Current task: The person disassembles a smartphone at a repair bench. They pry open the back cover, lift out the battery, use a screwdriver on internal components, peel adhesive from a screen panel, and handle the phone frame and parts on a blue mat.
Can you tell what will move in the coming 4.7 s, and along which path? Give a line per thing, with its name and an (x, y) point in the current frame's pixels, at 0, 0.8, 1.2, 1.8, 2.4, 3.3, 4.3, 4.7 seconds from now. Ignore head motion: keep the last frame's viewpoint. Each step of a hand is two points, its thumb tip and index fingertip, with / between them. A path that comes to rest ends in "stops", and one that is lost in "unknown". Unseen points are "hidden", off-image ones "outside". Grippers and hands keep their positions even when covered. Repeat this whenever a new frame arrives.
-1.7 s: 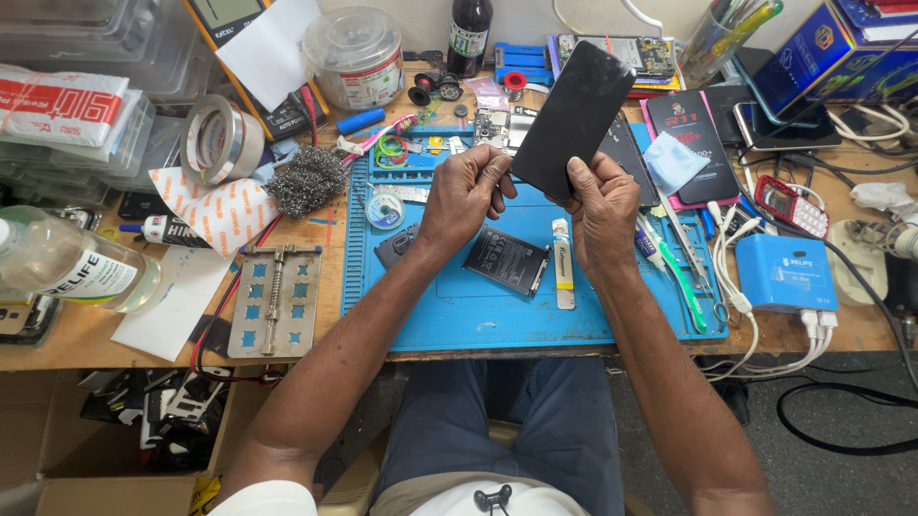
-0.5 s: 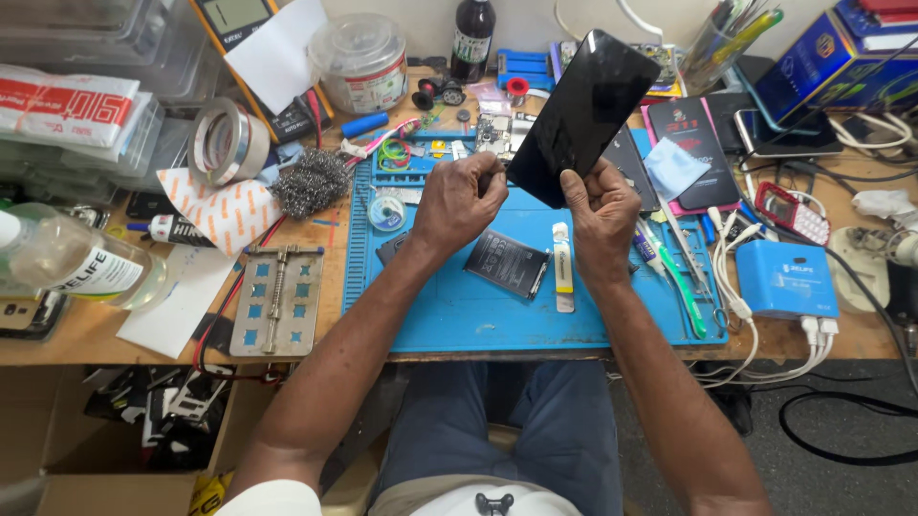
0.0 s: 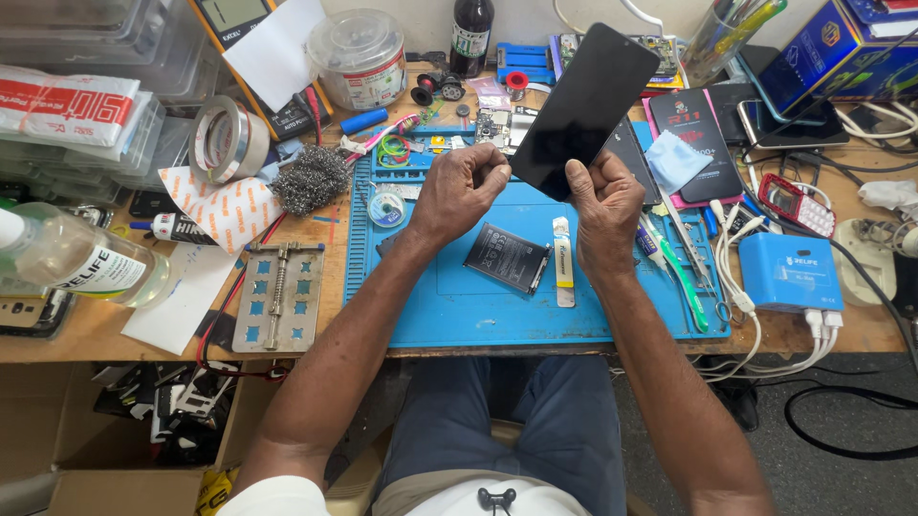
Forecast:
black smartphone with open back: (584, 112) (580, 111) (568, 129) (583, 123) (573, 128) stops
left hand: (505, 170)/(504, 180) (502, 161)/(499, 174) (504, 157)/(491, 171) (513, 174)/(510, 182) (498, 167)/(503, 169) (499, 162)/(503, 165) (486, 162)/(499, 163) (495, 178)/(502, 161)
right hand: (569, 166)/(567, 152) (572, 162)/(568, 151) (563, 167)/(560, 153) (570, 167)/(568, 155) (561, 173)/(560, 162) stops

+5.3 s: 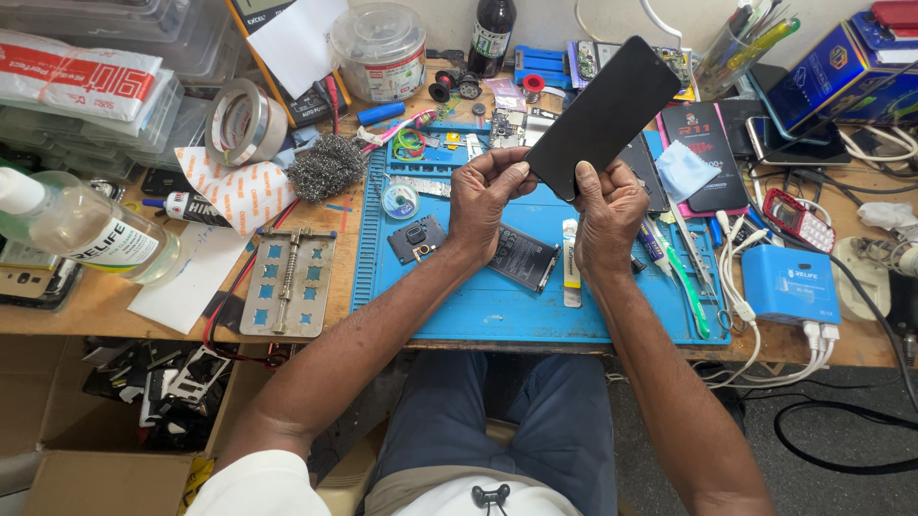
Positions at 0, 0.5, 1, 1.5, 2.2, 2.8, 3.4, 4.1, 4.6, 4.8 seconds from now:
black smartphone with open back: (602, 118) (600, 120) (605, 118) (604, 117) (490, 148) (436, 128) (427, 163) (412, 278) (411, 282) (344, 283)
flat black phone battery: (521, 258) (521, 258) (521, 258) (521, 258) (521, 258) (534, 243) (484, 224) stops
phone back cover with dark grey inside: (643, 166) (643, 166) (643, 166) (643, 166) (643, 166) (643, 166) (643, 166) (643, 166) (566, 189) (543, 207)
left hand: (524, 166)/(530, 153) (514, 157)/(527, 156) (525, 169)/(529, 157) (517, 161)/(523, 159) (448, 125)/(516, 121) (380, 115)/(435, 84) (375, 139)/(442, 116) (355, 254)/(417, 227) (347, 256)/(414, 223) (272, 270)/(338, 229)
right hand: (582, 166)/(582, 157) (580, 166)/(581, 157) (581, 166)/(582, 161) (577, 168)/(579, 156) (570, 195)/(577, 174) (530, 274)/(547, 220) (668, 246)/(669, 235) (654, 253)/(653, 242) (572, 223)/(588, 220) (591, 234)/(599, 235)

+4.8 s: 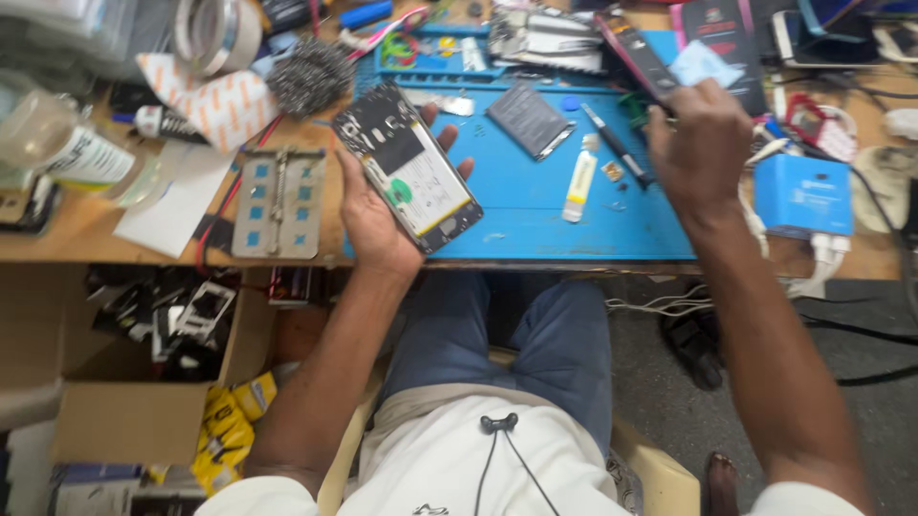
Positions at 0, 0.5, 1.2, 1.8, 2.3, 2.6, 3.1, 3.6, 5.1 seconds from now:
black smartphone with open back: (407, 166) (361, 212) (435, 216) (452, 219) (457, 225) (460, 228) (461, 227) (461, 227) (432, 245)
phone back cover with dark grey inside: (638, 60) (481, 244) (474, 273) stops
black and silver precision screwdriver: (617, 148) (617, 148) (606, 145) (647, 186) (511, 182) (503, 188) (491, 187) (497, 163) (489, 212)
left hand: (335, 150)/(399, 106) (283, 201)/(346, 150) (371, 179)/(418, 132) (393, 176)/(441, 135) (398, 179)/(448, 141) (402, 181)/(451, 144) (403, 180)/(450, 144) (408, 182)/(450, 144) (381, 202)/(427, 157)
right hand: (659, 118)/(668, 117) (553, 269)/(555, 259) (611, 163)/(618, 145) (609, 189)/(617, 173) (488, 196)/(545, 141) (486, 199)/(520, 156) (469, 197)/(495, 156) (480, 173)/(487, 131) (495, 214)/(483, 187)

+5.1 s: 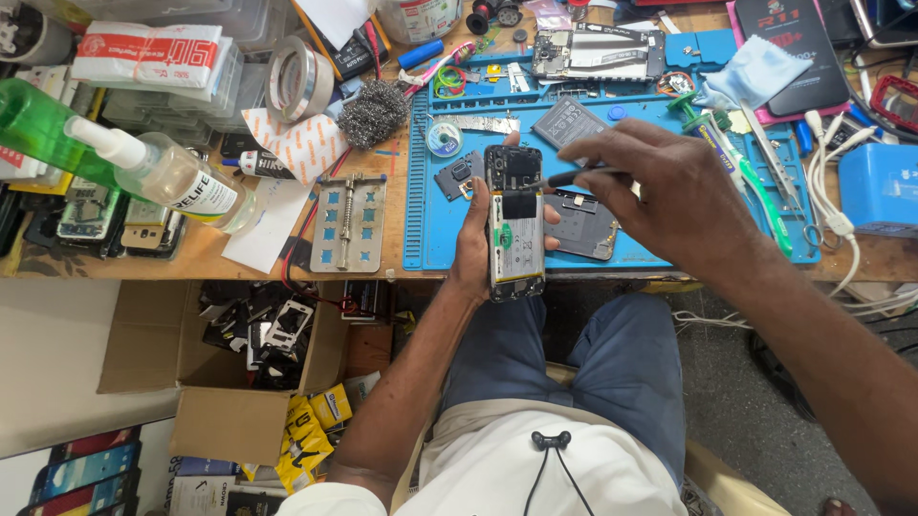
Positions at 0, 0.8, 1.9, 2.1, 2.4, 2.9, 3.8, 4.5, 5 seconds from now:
black smartphone with open back: (515, 222) (497, 209) (485, 214) (488, 215) (488, 217) (486, 216) (492, 220) (494, 220) (479, 224)
black and silver precision screwdriver: (577, 176) (588, 185) (590, 203) (583, 203) (579, 200) (583, 183) (571, 173) (583, 171) (580, 189)
left hand: (467, 180)/(509, 138) (480, 153)/(515, 136) (457, 156)/(521, 177) (452, 158)/(527, 169) (450, 162)/(527, 171) (446, 159)/(526, 166) (460, 167)/(533, 178) (461, 165)/(530, 176) (460, 166)/(516, 184)
right hand: (584, 175)/(572, 148) (585, 192)/(589, 156) (600, 216)/(603, 191) (597, 219)/(600, 197) (595, 221)/(597, 200) (602, 203)/(605, 182) (601, 199)/(578, 177) (604, 171)/(596, 150) (596, 194)/(595, 169)

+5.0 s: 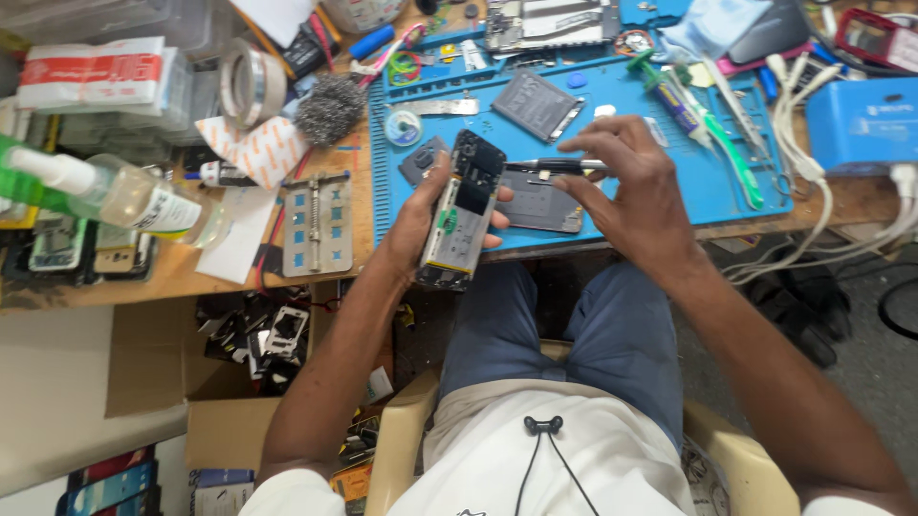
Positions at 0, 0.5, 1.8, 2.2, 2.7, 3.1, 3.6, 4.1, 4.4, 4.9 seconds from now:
black smartphone with open back: (462, 211) (465, 214) (467, 212) (476, 217) (477, 216) (480, 216) (478, 211) stops
black and silver precision screwdriver: (555, 166) (569, 176) (576, 190) (583, 194) (516, 184) (516, 185) (508, 177) (522, 167) stops
left hand: (436, 156)/(494, 167) (444, 160)/(498, 177) (430, 152)/(506, 165) (444, 157)/(518, 170) (447, 158)/(511, 147) (450, 158)/(512, 148) (452, 151)/(501, 127) (463, 148)/(516, 147) (460, 147)/(525, 160) (457, 148)/(520, 154)
right hand: (571, 170)/(567, 145) (576, 174)/(573, 148) (581, 201)/(582, 174) (594, 205)/(594, 178) (547, 201)/(535, 176) (541, 200)/(532, 175) (548, 202)/(527, 171) (551, 183)/(550, 168) (557, 188)/(553, 175) (552, 182)/(550, 169)

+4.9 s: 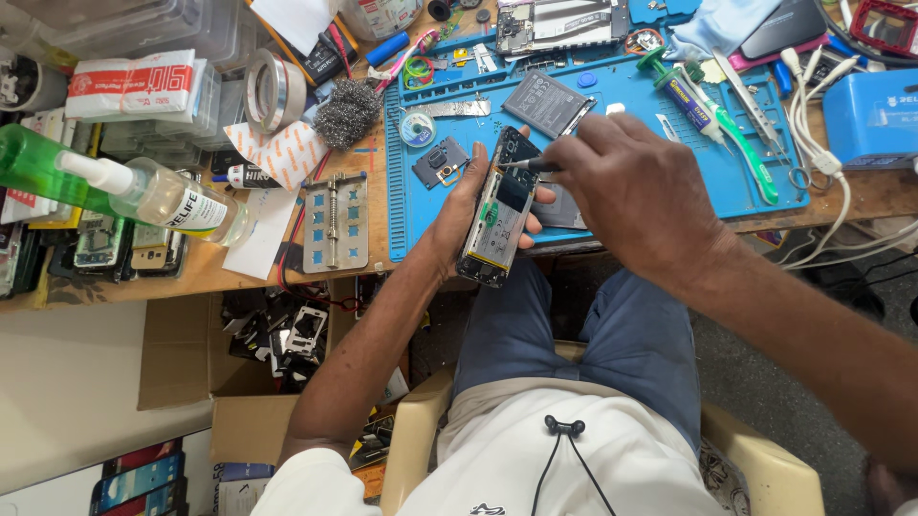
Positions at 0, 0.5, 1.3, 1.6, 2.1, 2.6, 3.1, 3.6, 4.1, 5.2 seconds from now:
black smartphone with open back: (499, 206) (500, 206) (496, 203) (497, 201) (495, 201) (496, 201) (471, 219) (499, 227) (501, 217) hidden
black and silver precision screwdriver: (539, 165) (543, 165) (541, 165) (546, 161) (545, 157) (562, 160) (592, 179) (597, 192) (579, 163) hidden
left hand: (472, 147)/(533, 152) (471, 148)/(533, 157) (469, 143)/(532, 160) (469, 142)/(530, 158) (471, 141)/(528, 156) (471, 144)/(526, 152) (427, 160)/(518, 182) (459, 164)/(543, 178) (464, 158)/(534, 143) (539, 98)/(536, 84)
right hand: (563, 177)/(562, 165) (560, 181)/(565, 161) (561, 171)/(558, 136) (554, 173)/(553, 139) (559, 159)/(559, 127) (566, 171)/(566, 136) (601, 189)/(605, 157) (602, 203)/(603, 170) (600, 180)/(600, 153) (561, 196)/(552, 138)

